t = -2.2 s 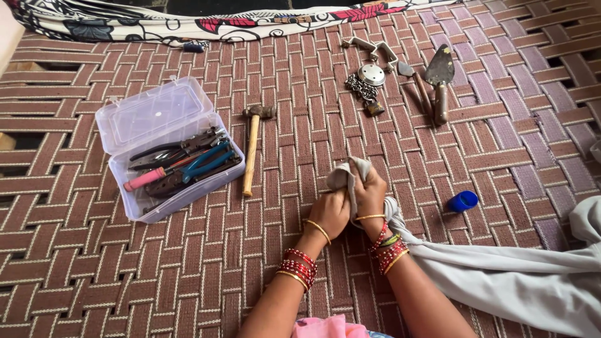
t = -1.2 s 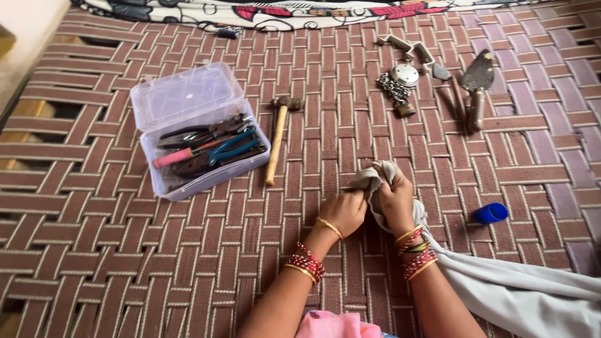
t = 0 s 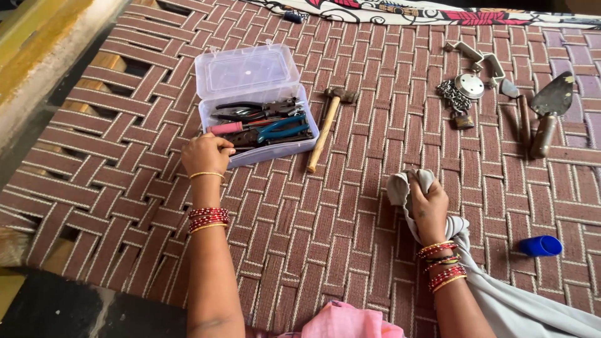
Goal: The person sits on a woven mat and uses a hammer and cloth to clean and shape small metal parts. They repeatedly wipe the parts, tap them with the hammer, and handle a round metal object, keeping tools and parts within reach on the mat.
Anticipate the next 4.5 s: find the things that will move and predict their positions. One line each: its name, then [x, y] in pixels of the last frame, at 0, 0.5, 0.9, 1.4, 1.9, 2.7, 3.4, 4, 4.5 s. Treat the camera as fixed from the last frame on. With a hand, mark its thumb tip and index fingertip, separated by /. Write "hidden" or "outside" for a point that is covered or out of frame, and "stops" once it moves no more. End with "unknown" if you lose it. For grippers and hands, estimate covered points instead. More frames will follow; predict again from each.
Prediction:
wooden-handled hammer: [329, 120] [329, 120] [329, 120] [333, 106] [341, 171] [336, 198] [362, 214] [357, 211] [356, 210]
long light grey cloth: [484, 291] [490, 292] [497, 296] [523, 314] [526, 314] [535, 318] [526, 318] [520, 316] [518, 314]
left hand: [233, 150]/[229, 149] [231, 152]/[232, 152] [275, 128]/[272, 132] [331, 117]/[323, 110] [340, 189]/[334, 178] [352, 171]/[333, 161] [386, 190]/[389, 166] [377, 187]/[385, 164] [376, 189]/[382, 167]
right hand: [412, 179]/[410, 181] [411, 179]/[408, 178] [421, 175]/[416, 173] [458, 176]/[436, 167] [431, 179]/[443, 159] [386, 211]/[398, 189] [395, 182]/[395, 171] [391, 189]/[389, 180] [389, 189]/[388, 177]

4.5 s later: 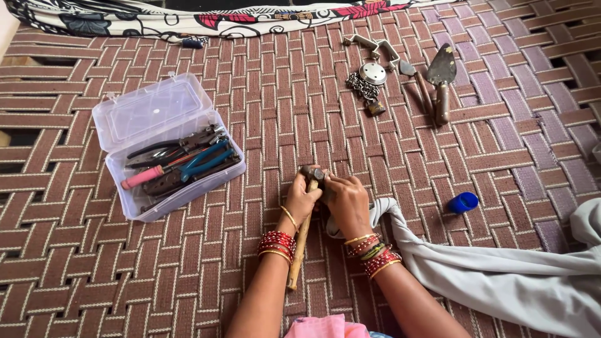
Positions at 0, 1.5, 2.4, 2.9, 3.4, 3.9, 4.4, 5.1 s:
wooden-handled hammer: [306, 218] [307, 226] [305, 221] [306, 219] [307, 216] [304, 215] [320, 214] [330, 163]
left hand: [319, 193]/[320, 171] [318, 188]/[315, 182] [317, 187]/[317, 181] [313, 195]/[311, 174] [321, 192]/[317, 178] [319, 181]/[316, 176] [284, 167]/[301, 179] [321, 179]/[331, 167]
right hand: [329, 189]/[326, 179] [314, 179]/[317, 177] [317, 179]/[320, 175] [313, 174]/[318, 169] [316, 173]/[315, 165] [325, 174]/[319, 164] [341, 175]/[337, 170] [381, 162]/[373, 150]

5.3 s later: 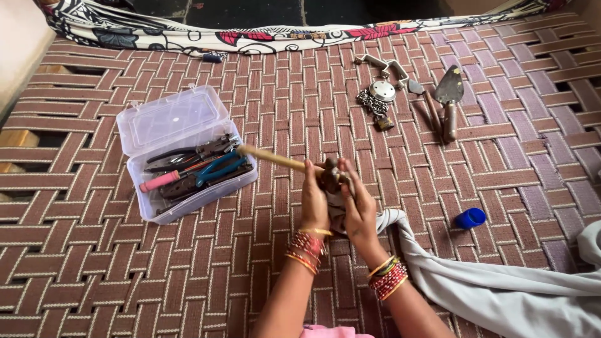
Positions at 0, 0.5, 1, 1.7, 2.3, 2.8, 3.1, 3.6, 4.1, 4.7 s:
wooden-handled hammer: [299, 165] [307, 172] [301, 159] [300, 167] [311, 164] [309, 164] [311, 164] [310, 166] [306, 161] [304, 161]
long light grey cloth: [464, 284] [459, 274] [462, 275] [460, 278] [456, 275] [457, 274] [459, 275] [459, 277] [457, 271] [452, 276]
left hand: [307, 166]/[334, 169] [320, 167]/[343, 172] [322, 165]/[337, 171] [313, 165]/[330, 176] [320, 165]/[333, 173] [320, 166]/[331, 173] [321, 166]/[333, 174] [318, 165]/[330, 174] [314, 165]/[328, 171] [320, 167]/[332, 175]
right hand: [343, 186]/[346, 165] [388, 170]/[383, 166] [346, 182]/[346, 172] [334, 183]/[332, 177] [352, 175]/[353, 168] [350, 184]/[344, 178] [349, 186]/[346, 182] [352, 182]/[347, 179] [334, 189]/[326, 179] [340, 181]/[336, 174]

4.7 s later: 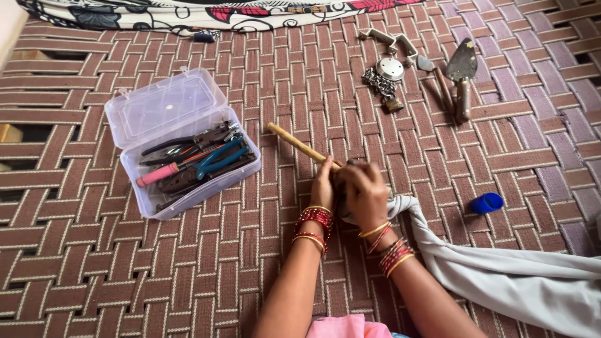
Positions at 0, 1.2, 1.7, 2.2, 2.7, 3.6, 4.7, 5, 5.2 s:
wooden-handled hammer: [310, 152] [339, 155] [334, 155] [312, 155] [316, 161] [300, 195] [288, 164] [285, 161] [286, 167]
long light grey cloth: [473, 272] [476, 270] [485, 273] [485, 272] [491, 274] [507, 300] [483, 276] stops
left hand: [327, 158]/[339, 166] [351, 169]/[358, 181] [361, 172]/[360, 177] [328, 156]/[341, 164] [327, 160]/[342, 165] [323, 183]/[334, 188] [322, 176]/[325, 171] [319, 173]/[325, 170] [316, 172]/[322, 171]
right hand: [350, 174]/[346, 166] [363, 168]/[358, 164] [379, 158]/[364, 162] [387, 158]/[389, 156] [341, 200]/[336, 192] [361, 224]/[357, 217] [338, 191]/[335, 185] [339, 184]/[335, 178] [328, 205]/[327, 198]

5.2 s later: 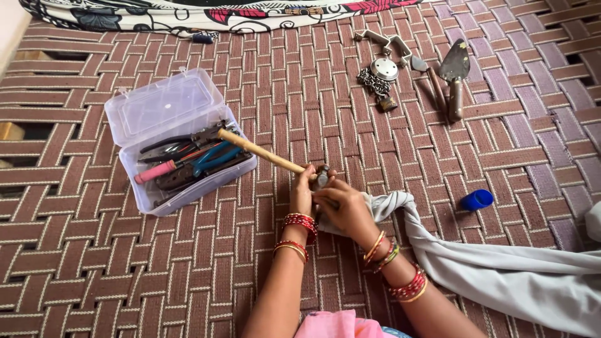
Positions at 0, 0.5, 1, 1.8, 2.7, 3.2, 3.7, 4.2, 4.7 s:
wooden-handled hammer: [280, 161] [278, 160] [319, 162] [298, 171] [282, 165] [305, 183] [289, 160] [287, 151] [281, 150]
left hand: [310, 166]/[316, 165] [309, 164]/[318, 164] [325, 169]/[333, 162] [319, 168]/[327, 162] [305, 165]/[310, 155] [338, 175]/[333, 169] [322, 165]/[331, 160] [302, 158]/[328, 165] [295, 157]/[324, 164]
right hand: [320, 198]/[319, 191] [325, 192]/[322, 186] [330, 185]/[325, 178] [333, 199]/[324, 196] [320, 198]/[326, 169] [343, 175]/[341, 161] [349, 170]/[347, 160] [313, 194]/[311, 186] [323, 180]/[323, 173]

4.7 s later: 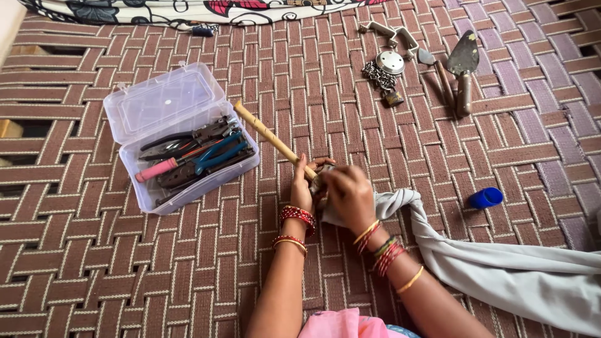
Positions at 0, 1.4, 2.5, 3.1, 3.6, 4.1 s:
wooden-handled hammer: [285, 149] [287, 149] [292, 156] [295, 156] [297, 149] [299, 147]
left hand: [299, 156]/[328, 163] [301, 156]/[330, 162] [297, 154]/[329, 162] [307, 158]/[328, 166] [334, 170]/[335, 167] [334, 172]/[334, 168]
right hand: [328, 179]/[327, 172] [323, 184]/[332, 178] [337, 174]/[350, 169] [346, 166]/[353, 162] [336, 180]/[338, 158] [341, 172]/[339, 166]

